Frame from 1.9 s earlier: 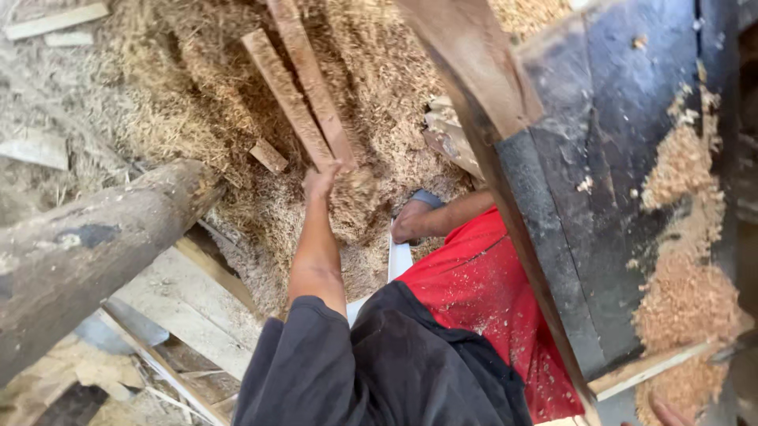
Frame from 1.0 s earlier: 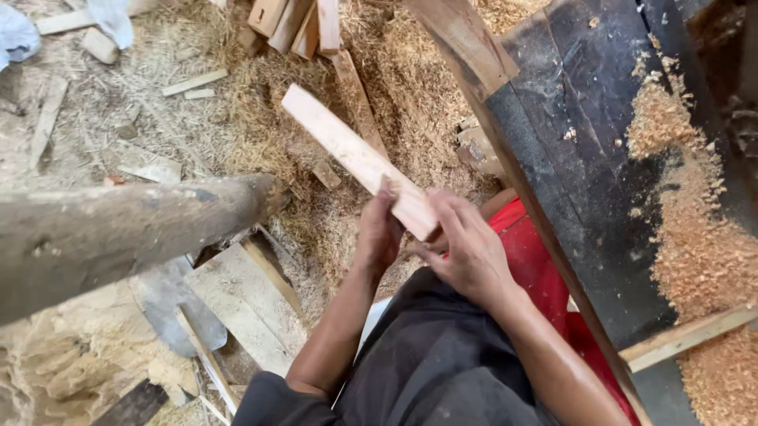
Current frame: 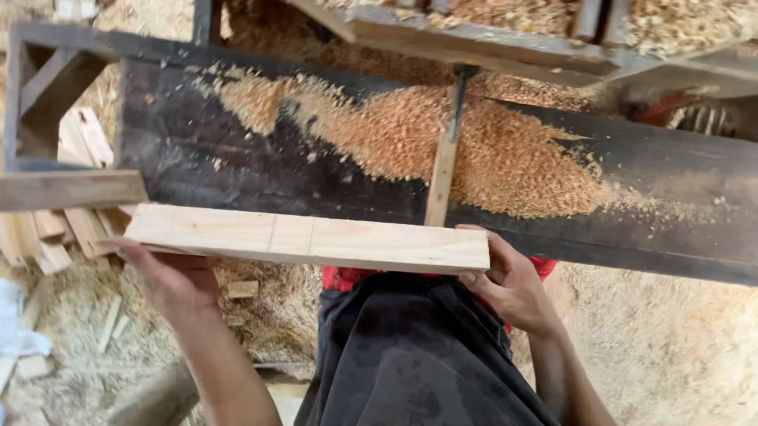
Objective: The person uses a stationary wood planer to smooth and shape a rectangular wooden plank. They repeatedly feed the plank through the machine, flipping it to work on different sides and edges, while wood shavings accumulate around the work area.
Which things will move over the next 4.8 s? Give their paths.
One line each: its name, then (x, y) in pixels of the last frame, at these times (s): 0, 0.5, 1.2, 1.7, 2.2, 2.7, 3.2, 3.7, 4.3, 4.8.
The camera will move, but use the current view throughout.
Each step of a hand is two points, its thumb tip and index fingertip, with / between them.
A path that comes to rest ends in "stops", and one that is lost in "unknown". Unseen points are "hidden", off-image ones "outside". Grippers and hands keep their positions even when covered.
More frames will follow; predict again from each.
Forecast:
pale rectangular wooden plank: (308, 239) (331, 188) (311, 163) (305, 156) (305, 152) (305, 148) (310, 137) (305, 156) (311, 153) (313, 144)
left hand: (106, 247)/(141, 215) (175, 141)/(160, 156) (383, 208)/(392, 156) (374, 189)/(387, 155) (376, 178)/(389, 151) (377, 171)/(390, 141) (386, 165)/(394, 121) (384, 198)/(392, 151) (386, 178)/(396, 145) (387, 165)/(398, 130)
right hand: (460, 274)/(460, 231) (459, 232)/(482, 191) (446, 222)/(475, 190) (442, 226)/(472, 197) (443, 223)/(474, 197) (446, 217)/(474, 190) (449, 199)/(477, 174) (450, 222)/(475, 192) (451, 221)/(478, 194) (455, 210)/(482, 183)

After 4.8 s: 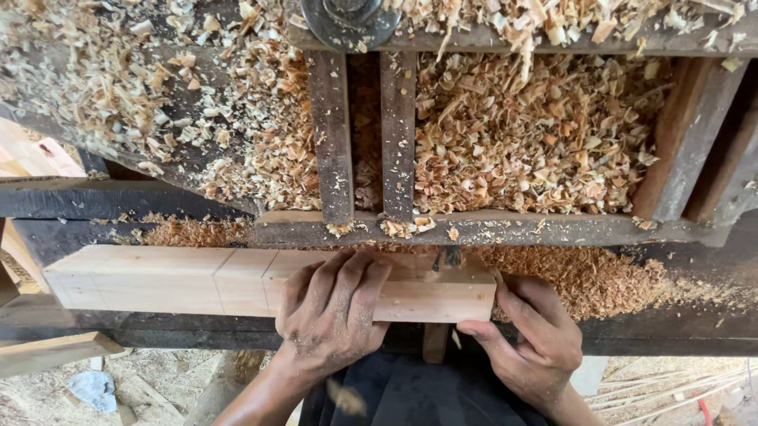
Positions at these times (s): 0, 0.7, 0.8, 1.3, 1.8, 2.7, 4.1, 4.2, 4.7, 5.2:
pale rectangular wooden plank: (270, 283) (279, 298) (279, 294) (280, 292) (278, 281) (289, 298) (295, 278) (297, 277) (286, 293) (285, 297)
left hand: (369, 289)/(376, 253) (385, 316)/(384, 276) (385, 312)/(386, 274) (380, 304)/(388, 267) (382, 288)/(388, 250) (392, 312)/(396, 276) (399, 283)/(405, 249) (401, 285)/(406, 250) (389, 303)/(388, 268) (389, 309)/(390, 270)
right hand: (461, 322)/(496, 283) (464, 338)/(497, 286) (465, 335)/(500, 284) (465, 337)/(501, 280) (466, 322)/(506, 264) (477, 341)/(513, 285) (485, 320)/(522, 265) (490, 315)/(525, 262) (474, 324)/(504, 274) (468, 329)/(499, 276)

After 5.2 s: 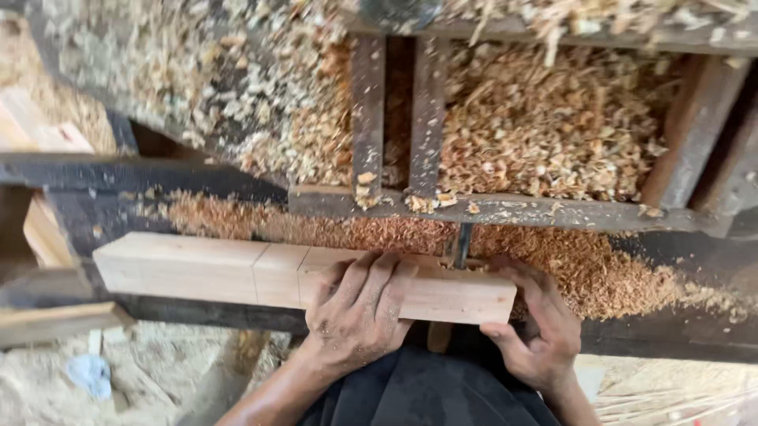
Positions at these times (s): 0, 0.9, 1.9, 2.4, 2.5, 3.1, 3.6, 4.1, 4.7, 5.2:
pale rectangular wooden plank: (303, 277) (306, 273) (299, 254) (305, 252) (306, 254) (291, 271) (284, 259) (295, 273) (282, 269) (277, 265)
left hand: (403, 293)/(406, 254) (398, 284)/(409, 247) (399, 276)/(409, 235) (400, 276)/(416, 233) (403, 274)/(414, 231) (391, 288)/(400, 250) (387, 276)/(387, 240) (387, 284)/(394, 244) (380, 282)/(380, 245) (378, 278)/(382, 237)
right hand: (477, 317)/(509, 267) (481, 302)/(509, 268) (483, 299)/(517, 254) (486, 298)/(522, 251) (486, 299)/(519, 253) (469, 315)/(506, 263) (467, 303)/(496, 264) (476, 305)/(506, 261) (456, 308)/(490, 258) (463, 299)/(497, 248)

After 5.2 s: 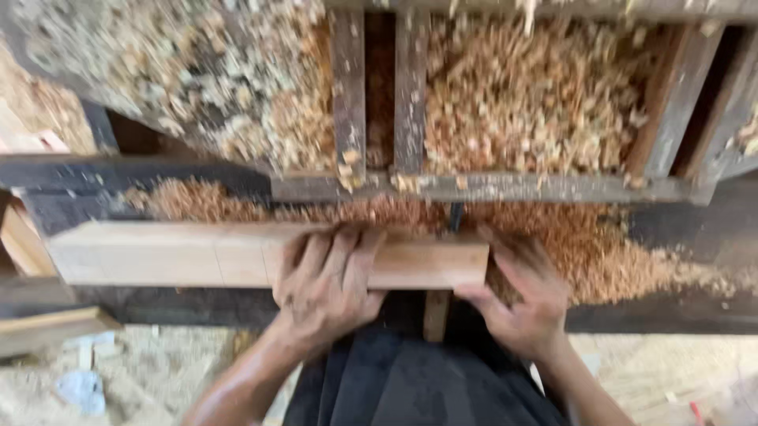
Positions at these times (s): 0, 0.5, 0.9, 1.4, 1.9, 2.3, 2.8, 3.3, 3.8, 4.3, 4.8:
pale rectangular wooden plank: (270, 256) (293, 246) (273, 271) (426, 290) (464, 290) (464, 288) (464, 282) (468, 270) (464, 288) (473, 290) (479, 282)
left hand: (373, 265)/(374, 222) (386, 259)/(401, 217) (379, 288)/(385, 252) (340, 293)/(323, 257) (356, 298)/(369, 248) (349, 288)/(364, 246) (349, 278)/(364, 237) (353, 274)/(366, 225) (352, 278)/(367, 232) (356, 284)/(372, 247) (357, 278)/(375, 234)
right hand: (457, 284)/(489, 231) (477, 282)/(509, 230) (461, 310)/(490, 255) (549, 328)/(594, 310) (498, 306)/(511, 268) (502, 300)/(509, 267) (502, 297)/(510, 261) (502, 283)/(512, 243) (495, 293)/(510, 253) (507, 304)/(516, 270) (511, 297)/(519, 260)

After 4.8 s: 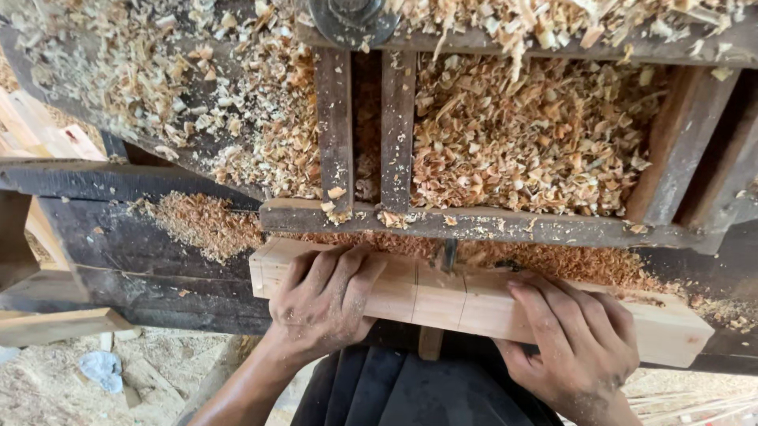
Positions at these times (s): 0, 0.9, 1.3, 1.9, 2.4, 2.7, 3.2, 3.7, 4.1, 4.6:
pale rectangular wooden plank: (477, 301) (478, 313) (488, 309) (495, 292) (497, 307) (498, 305) (495, 313) (503, 312) (505, 307) (517, 287)
left hand: (355, 289)/(374, 247) (363, 304)/(379, 262) (369, 297)/(384, 257) (367, 281)/(384, 238) (377, 303)/(386, 260) (377, 303)/(388, 257) (380, 297)/(394, 261) (385, 296)/(399, 261) (387, 287)/(400, 250) (391, 277)/(398, 238)
right hand: (511, 317)/(521, 281) (510, 327)/(525, 297) (519, 323)/(528, 289) (532, 307)/(536, 266) (525, 313)/(536, 279) (532, 317)/(538, 286) (534, 327)/(543, 293) (544, 325)/(549, 292) (546, 320)/(551, 287) (551, 300)/(555, 263)

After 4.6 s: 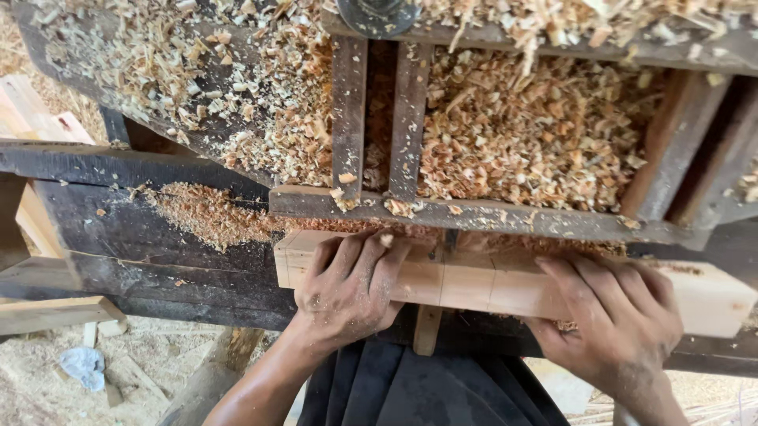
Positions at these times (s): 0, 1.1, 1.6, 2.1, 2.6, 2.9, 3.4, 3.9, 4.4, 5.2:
pale rectangular wooden plank: (513, 283) (486, 288) (481, 292) (490, 292) (468, 283) (464, 282) (459, 291) (472, 285) (480, 267) (525, 324)
left hand: (390, 270)/(399, 232) (369, 281)/(387, 241) (368, 272)/(390, 229) (371, 267)/(399, 230) (351, 257)/(375, 222) (345, 255)/(372, 223) (348, 277)/(364, 237) (355, 251)/(381, 222) (367, 269)/(375, 212) (500, 369)/(483, 297)
right hand: (545, 298)/(550, 260) (521, 310)/(530, 273) (507, 312)/(534, 282) (513, 311)/(541, 282) (488, 304)/(517, 271) (494, 304)/(514, 268) (488, 306)/(505, 275) (494, 307)/(520, 268) (503, 280)/(516, 235) (375, 413)/(366, 369)

